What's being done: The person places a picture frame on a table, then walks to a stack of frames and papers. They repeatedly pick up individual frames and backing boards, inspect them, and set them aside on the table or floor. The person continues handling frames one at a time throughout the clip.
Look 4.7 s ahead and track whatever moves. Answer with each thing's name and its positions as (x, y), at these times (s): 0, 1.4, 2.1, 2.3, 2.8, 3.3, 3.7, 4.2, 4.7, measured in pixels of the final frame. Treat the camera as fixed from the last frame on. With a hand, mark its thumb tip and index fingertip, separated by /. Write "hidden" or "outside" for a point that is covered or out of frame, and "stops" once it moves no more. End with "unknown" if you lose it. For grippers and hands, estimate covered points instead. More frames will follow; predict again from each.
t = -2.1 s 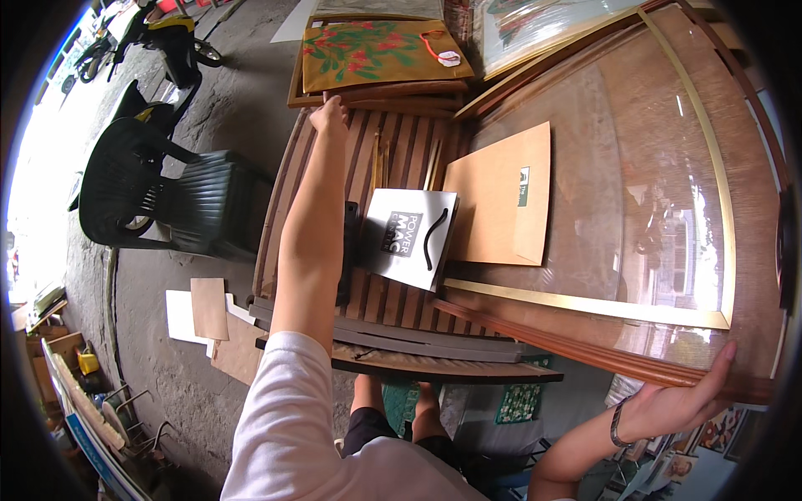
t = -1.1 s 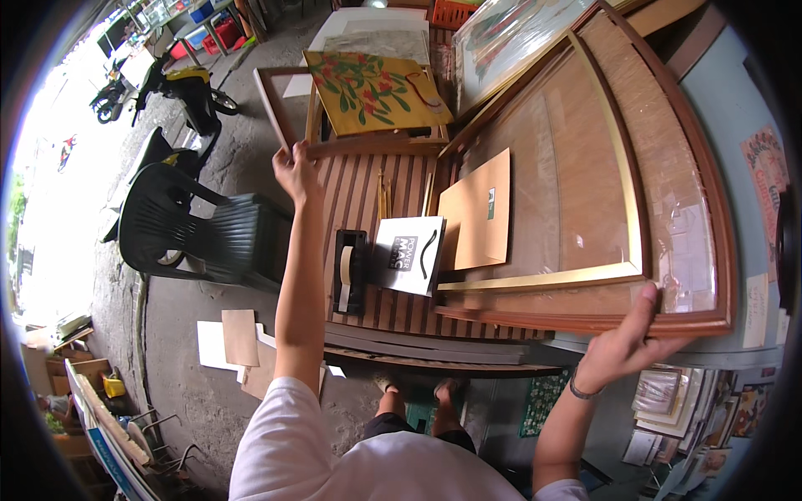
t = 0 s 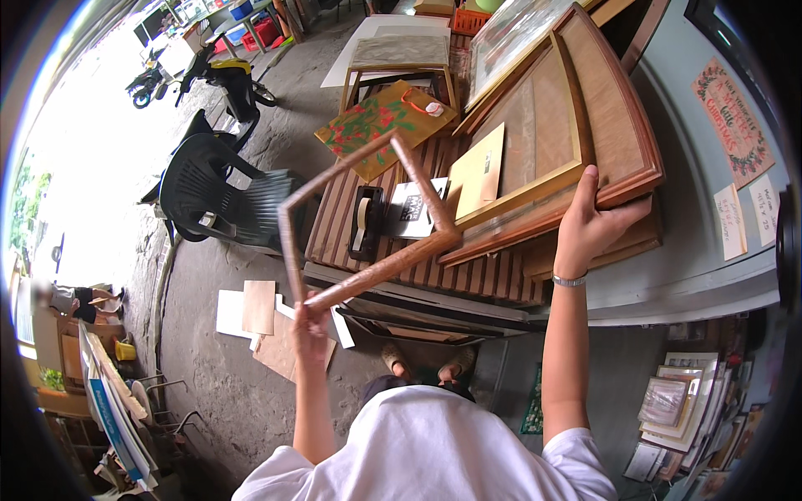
small brown wooden frame: (368, 219) (456, 135) (459, 125) (460, 123) (461, 118) (412, 121) (439, 247) (596, 395) (619, 273)
large reddish-brown wooden frame: (558, 144) (562, 126) (563, 147) (569, 151) (572, 164) (554, 173) (568, 174) (574, 176) (578, 172)
gold picture frame: (526, 138) (537, 116) (537, 132) (544, 139) (552, 148) (539, 163) (553, 169) (558, 176) (563, 174)
large plywood backing board: (560, 144) (563, 112) (573, 159) (577, 164) (581, 179) (561, 184) (573, 194) (578, 188) (582, 185)
black frame with brown backing: hidden hidden hidden hidden hidden (578, 208) (582, 209) (587, 197) (591, 193)
left hand: (297, 303)/(307, 293) (659, 221)/(650, 191) (661, 203)/(636, 179) (675, 211)/(645, 181) (683, 198)/(634, 175) (679, 184)/(640, 168) (675, 177)/(633, 167) (651, 138)/(614, 145) (651, 143)/(611, 142)
right hand: (591, 165)/(639, 174) (586, 166)/(642, 170) (476, 240)/(495, 226) (427, 188)/(434, 177) (430, 158)/(440, 152) (398, 179)/(413, 172) (444, 322)/(462, 288) (581, 482)/(613, 454) (568, 358)/(580, 358)

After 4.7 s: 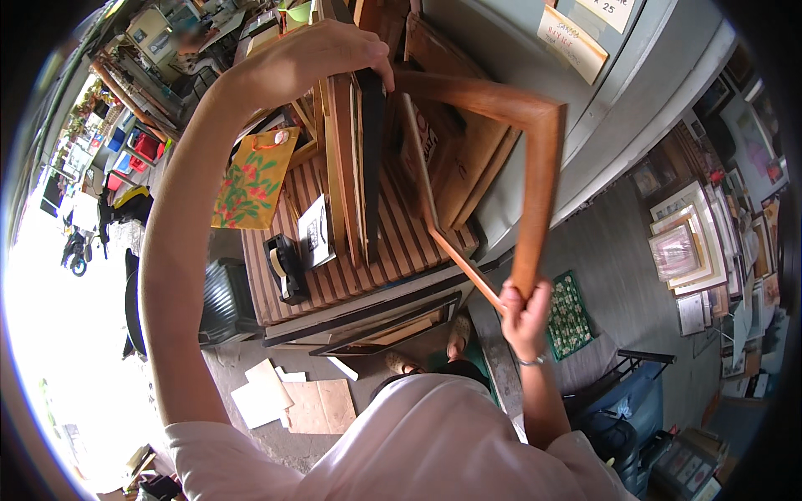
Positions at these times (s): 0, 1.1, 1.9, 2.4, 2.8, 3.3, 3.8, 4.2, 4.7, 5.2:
small brown wooden frame: (482, 182) (416, 159) (424, 155) (436, 148) (445, 150) (442, 145) hidden hidden hidden hidden
large reddish-brown wooden frame: (343, 132) (340, 110) (338, 114) (329, 124) (316, 138) (314, 138) (322, 133) (310, 131) (313, 127) (318, 123)
gold picture frame: (330, 144) (334, 130) (322, 137) (311, 144) (300, 152) (300, 152) (309, 150) (308, 154) (311, 154) (341, 129)
large plywood backing board: (356, 138) (354, 114) (354, 120) (349, 132) (324, 139) (328, 141) (338, 136) (352, 130) (347, 130) (360, 123)
black frame with brown backing: (371, 138) (371, 97) (355, 103) (332, 122) (317, 153) (320, 148) (336, 155) (361, 139) (358, 126) (395, 104)
left hand: (381, 49)/(374, 76) (384, 60)/(373, 84) (391, 58)/(380, 82) (401, 59)/(385, 85) (406, 56)/(381, 85) (395, 58)/(375, 89) (396, 66)/(392, 79) (354, 68)/(379, 64) (351, 71)/(365, 65) (331, 75)/(352, 68)
right hand: (504, 288)/(518, 280) (413, 223)/(422, 211) (398, 215)/(393, 199) (405, 184)/(398, 172) (417, 187)/(409, 177) (418, 189)/(409, 177) (354, 173)/(381, 124) (362, 161)/(385, 130) (372, 155)/(374, 122) (381, 134)/(399, 107)

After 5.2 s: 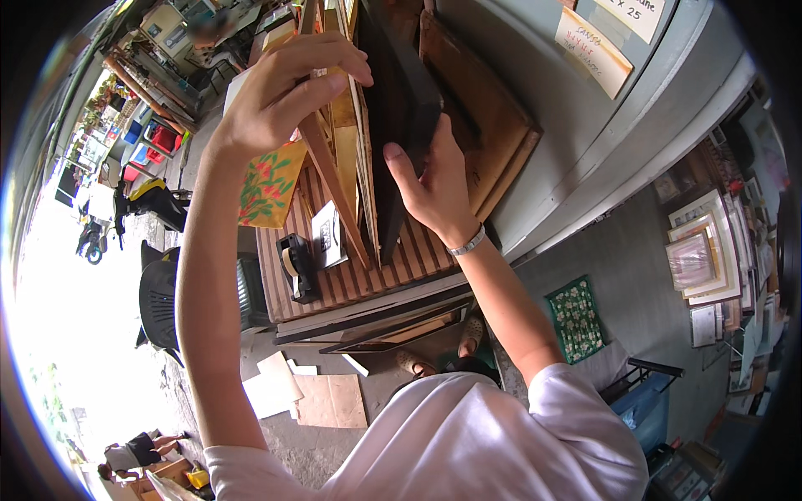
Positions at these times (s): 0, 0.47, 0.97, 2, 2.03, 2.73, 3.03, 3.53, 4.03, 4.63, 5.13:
large reddish-brown wooden frame: (320, 138) (311, 137) (321, 139) (344, 126) (351, 115) (347, 111) (347, 115) (336, 128) (320, 122) (322, 132) (311, 141)
gold picture frame: (343, 144) (336, 143) (344, 151) (367, 170) (370, 166) (373, 158) (374, 154) (366, 141) (342, 131) (321, 148) (306, 152)
large plywood backing board: (363, 138) (355, 142) (361, 142) (372, 129) (372, 117) (394, 117) (397, 123) (387, 135) (360, 120) (354, 141) (339, 147)
black frame with brown backing: (399, 119) (414, 116) (443, 106) (388, 105) (386, 92) (419, 103) (455, 103) stops
red mat board: hidden (427, 157) (427, 157) (427, 157) (427, 157) (427, 157) (427, 157) (427, 157) (415, 151) (416, 160) (607, 180)
left hand: (330, 89)/(355, 78) (324, 87)/(343, 81) (341, 80)/(357, 77) (321, 84)/(347, 73) (318, 83)/(345, 71) (324, 81)/(347, 76) (342, 85)/(366, 78) (352, 86)/(375, 78) (345, 86)/(365, 81) (366, 78)/(377, 81) (373, 81)/(381, 80)
right hand: (388, 145)/(408, 115) (428, 119)/(453, 110) (487, 109)/(508, 111) (395, 156)/(429, 108) (381, 162)/(407, 107) (417, 156)/(444, 121) (459, 134)/(494, 115) (421, 225)/(455, 198) (397, 195)/(431, 176) (411, 165)/(416, 155) (618, 268)/(633, 249)

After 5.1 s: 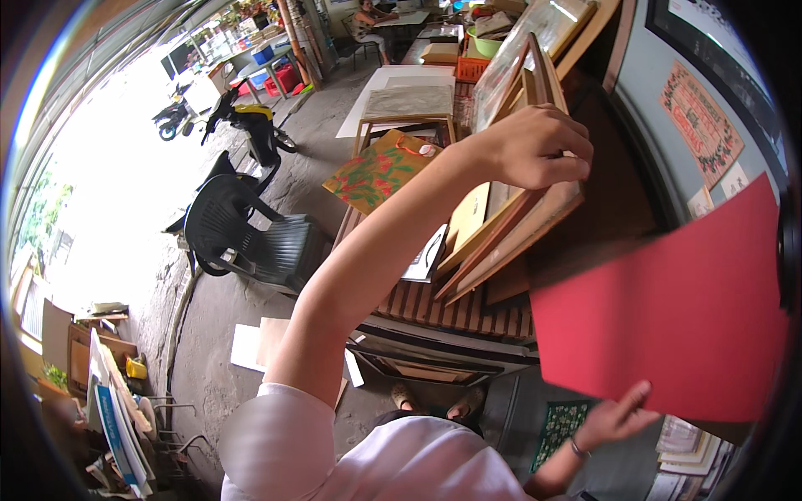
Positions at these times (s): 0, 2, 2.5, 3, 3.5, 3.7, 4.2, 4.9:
large reddish-brown wooden frame: (508, 182) hidden (514, 171) (525, 186) (540, 197) (544, 185) stops
gold picture frame: (499, 188) hidden (494, 176) (502, 175) (552, 206) (558, 198) (556, 195) (560, 190)
large plywood backing board: (526, 200) hidden (517, 162) (525, 174) (564, 214) (566, 211) stops
red mat board: (670, 319) (333, 408) (303, 386) stops
tan backing board: hidden hidden hidden hidden (516, 252) (516, 252) (514, 245) (532, 311)
right hand: (647, 388)/(661, 380) (410, 418)/(405, 411) (348, 394)/(347, 387) (345, 365)/(345, 357) (505, 297)/(511, 288) (480, 274)/(488, 273) (490, 259)/(493, 267) (490, 375)/(508, 353)

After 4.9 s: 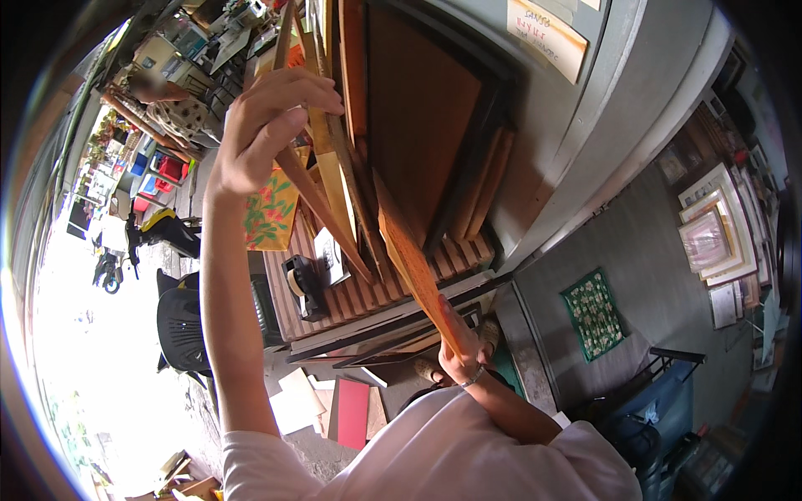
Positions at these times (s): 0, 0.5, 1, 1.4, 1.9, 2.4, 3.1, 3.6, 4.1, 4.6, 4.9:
large reddish-brown wooden frame: (297, 150) (305, 166) (298, 164) (291, 162) (289, 158) (300, 157) (303, 182) (302, 182) (292, 179) (295, 178) (290, 169)
gold picture frame: (322, 144) (301, 178) (281, 176) (278, 176) (277, 175) (289, 174) (291, 195) (294, 206) (308, 181) (309, 180) (307, 172)
large plywood backing board: (346, 150) (333, 170) (317, 173) (305, 164) (303, 158) (308, 152) (328, 186) (329, 185) (325, 177) (325, 175) (325, 168)
tan backing board: (414, 263) (444, 258) (447, 257) (446, 260) (440, 262) (443, 261) (422, 225) (385, 220) (389, 203) hidden hidden
left hand: (297, 119)/(328, 105) (364, 105)/(372, 105) (360, 105)/(368, 103) (359, 101)/(366, 104) (362, 95)/(367, 99) (369, 89)/(382, 84) (340, 107)/(354, 86) (308, 107)/(330, 104) (299, 112)/(323, 109) (300, 111)/(323, 110) (292, 120)/(318, 109)
right hand: (448, 330)/(444, 303) (474, 310)/(473, 304) (489, 305)/(489, 294) (491, 301)/(492, 291) (489, 299)/(491, 289) (493, 295)/(495, 285) (480, 260)/(477, 255) (398, 189)/(391, 165) (399, 209)/(411, 207) (476, 139)/(512, 126) (467, 94)/(501, 89)

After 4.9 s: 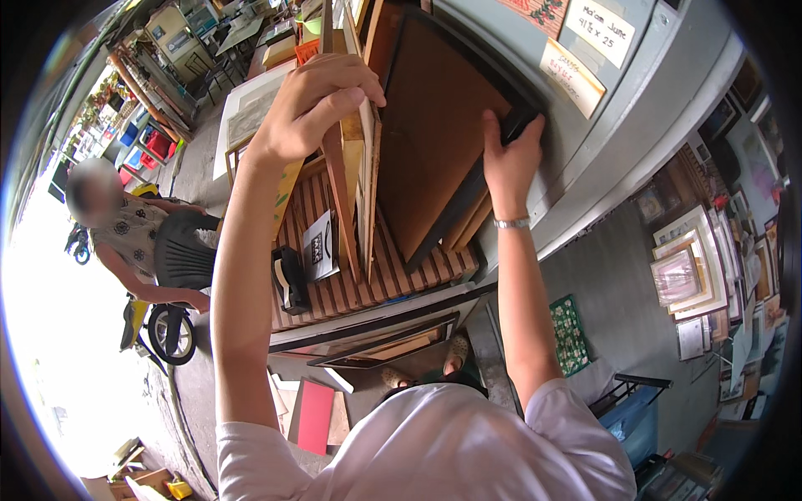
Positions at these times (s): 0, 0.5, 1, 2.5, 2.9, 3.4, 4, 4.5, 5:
large reddish-brown wooden frame: (335, 144) (334, 149) (336, 153) (326, 156) (312, 162) (297, 157) (279, 167) (284, 163) (335, 130)
gold picture frame: (351, 150) (352, 155) (330, 173) (312, 166) (292, 172) (284, 165) (274, 164) (284, 163) (323, 145)
large plywood backing board: (368, 150) (369, 154) (367, 155) (341, 159) (327, 162) (332, 154) (361, 140) (369, 134) (344, 146)
left hand: (354, 98)/(369, 97) (351, 98)/(368, 97) (365, 97)/(375, 97) (366, 178)/(342, 120) (352, 148)/(336, 129) (325, 162)/(313, 134) (294, 161)/(279, 128) (306, 166)/(273, 133) (345, 191)/(320, 153)
right hand: (490, 113)/(518, 113) (488, 112)/(514, 110) (346, 176)/(373, 128) (344, 135)/(356, 119) (357, 120)/(375, 106) (350, 143)/(374, 117) (393, 144)/(408, 139) (393, 148)/(410, 144) (355, 172)/(386, 146)

